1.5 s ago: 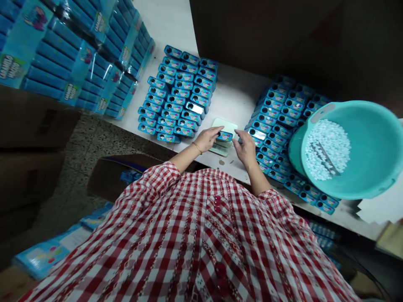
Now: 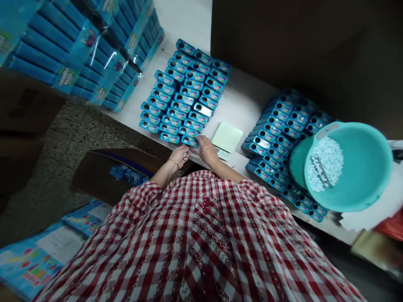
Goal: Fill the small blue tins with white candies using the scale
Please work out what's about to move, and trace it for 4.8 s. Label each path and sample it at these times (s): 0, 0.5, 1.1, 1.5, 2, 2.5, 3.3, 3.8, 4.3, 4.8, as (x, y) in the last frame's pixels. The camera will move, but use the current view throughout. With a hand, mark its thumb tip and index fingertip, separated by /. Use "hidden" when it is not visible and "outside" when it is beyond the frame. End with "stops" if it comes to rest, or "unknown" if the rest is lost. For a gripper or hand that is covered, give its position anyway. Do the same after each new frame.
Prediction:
small blue tin: (253, 148) (251, 149) (224, 141) stops
left hand: (191, 148)/(188, 149) (205, 154)/(205, 152) (204, 154)/(205, 153) (201, 153)/(201, 150) (216, 140)/(215, 141) (209, 148)/(210, 148) (206, 142)/(209, 141) (222, 141)/(225, 143) (219, 137)/(222, 135) (228, 163)/(228, 162)
right hand: (195, 147)/(196, 138) (254, 154)/(249, 152) (224, 145)/(223, 139) (246, 154)/(246, 150) (240, 151)/(238, 145) (230, 144)/(226, 143) (240, 154)/(238, 149) (237, 172)/(233, 168) (316, 175)/(321, 172) (313, 174)/(312, 176)

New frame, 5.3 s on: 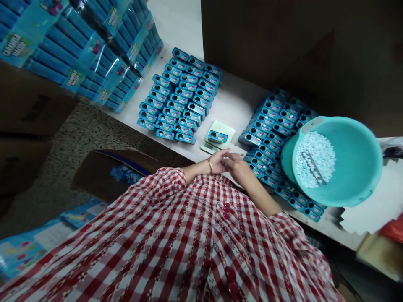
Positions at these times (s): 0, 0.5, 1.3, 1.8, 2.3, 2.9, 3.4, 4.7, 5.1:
small blue tin: (218, 137) (218, 137) (218, 137) (218, 137) (218, 137) (218, 137) (218, 137) (217, 136) (234, 88)
handful of white candies: (225, 159) (207, 152) (201, 160) (195, 160) (192, 160) (197, 162) (200, 166) (185, 158) (187, 152)
left hand: (231, 150)/(238, 154) (211, 143)/(213, 144) (204, 153)/(207, 153) (199, 152)/(200, 155) (195, 152)/(197, 155) (201, 154)/(204, 157) (206, 159)/(207, 162) (187, 150)/(190, 152) (191, 145)/(193, 148)
right hand: (227, 164)/(221, 162) (215, 141)/(211, 141) (210, 151)/(204, 150) (226, 143)/(224, 140) (219, 138)/(217, 137) (209, 153)/(207, 152) (208, 156)/(206, 155) (219, 145)/(220, 131) (237, 95)/(239, 88)

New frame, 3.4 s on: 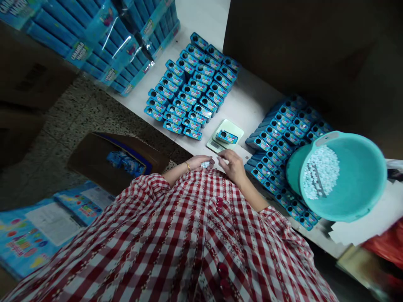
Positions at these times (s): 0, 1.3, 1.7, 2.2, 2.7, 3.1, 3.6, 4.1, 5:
small blue tin: (228, 137) (226, 137) (251, 88) (246, 78) stops
small blue tin: (261, 144) (261, 144) (263, 140) (265, 135) (241, 139) (242, 86) stops
handful of white candies: (205, 164) (190, 154) (194, 149) (195, 152) (200, 158) (201, 156) (204, 164) (208, 161) (200, 156)
left hand: (212, 158)/(213, 162) (193, 147)/(196, 149) (198, 142)/(199, 145) (201, 145)/(201, 149) (205, 151)/(208, 154) (205, 152)/(209, 149) (208, 162)/(216, 156) (211, 153)/(217, 156) (202, 150)/(208, 149)
right hand: (217, 157)/(214, 155) (227, 145)/(229, 131) (252, 96)/(255, 89) (265, 124)/(263, 123) (246, 143)/(242, 141) (216, 151)/(213, 145) (211, 165)/(205, 161) (219, 158)/(213, 155) (248, 137)/(245, 134)

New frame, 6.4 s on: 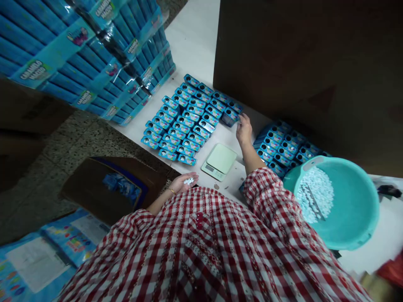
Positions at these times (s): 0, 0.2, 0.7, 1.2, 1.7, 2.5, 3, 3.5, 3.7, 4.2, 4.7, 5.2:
small blue tin: hidden (257, 157) (245, 164) (226, 165) (226, 165) (226, 165) (226, 165) (226, 164) (227, 159) (228, 122) stops
small blue tin: hidden hidden hidden hidden hidden hidden hidden hidden hidden hidden (252, 158) (224, 166)
handful of white candies: (189, 180) (190, 179) (193, 183) (195, 186) (195, 189) (199, 186) (196, 185) (195, 183) (194, 183) (187, 184) (192, 185) (195, 185)
left hand: (192, 177)/(194, 173) (193, 175)/(197, 170) (198, 178)/(201, 175) (197, 179)/(204, 177) (199, 180)/(203, 181) (201, 180)/(209, 181) (199, 180)/(206, 178) (197, 183)/(202, 176) (196, 182)/(200, 174) (189, 181)/(192, 175) (198, 182)/(202, 176) (197, 178)/(203, 177)
right hand: (240, 124)/(238, 116) (257, 152)/(254, 148) (248, 166)/(244, 163) (204, 185)/(200, 181) (199, 191)/(196, 188) (222, 169)/(219, 167) (240, 167)/(236, 165) (232, 169)/(235, 158) (230, 163)/(230, 155) (243, 135)/(241, 129) (254, 159)/(251, 159) (206, 179)/(202, 175)

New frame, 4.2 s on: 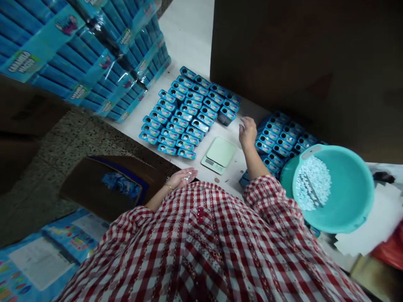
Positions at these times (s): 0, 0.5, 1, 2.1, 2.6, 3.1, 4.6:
small blue tin: hidden (251, 150) (225, 122) stops
handful of white candies: (188, 178) (194, 179) (196, 179) (200, 180) (200, 180) (198, 180) hidden
left hand: (190, 175)/(193, 170) (199, 176)/(203, 170) (198, 172)/(204, 171) (201, 171)/(209, 172) (200, 171)/(208, 173) (202, 178)/(206, 174) (197, 175)/(200, 171)
right hand: (242, 128)/(240, 122) (254, 152)/(251, 151) (207, 172)/(203, 168) (215, 175)/(211, 172) (224, 159)/(220, 156) (232, 166)/(229, 161) (256, 146)/(253, 146)

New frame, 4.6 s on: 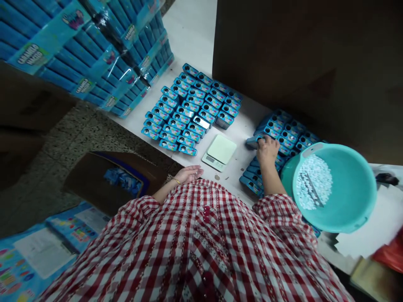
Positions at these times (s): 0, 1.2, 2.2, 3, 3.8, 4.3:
small blue tin: (254, 142) (223, 154) (223, 154) (223, 154) (223, 128) (220, 126)
left hand: (197, 171)/(200, 167) (196, 163)/(208, 167) (205, 159)/(211, 162) (191, 169)/(194, 162) (196, 165)/(198, 164) (215, 148)/(211, 145)
right hand: (257, 143)/(254, 143) (200, 178)/(197, 177) (224, 153)/(221, 153) (234, 158)/(237, 148) (226, 136)/(227, 127) (250, 176)/(249, 170)

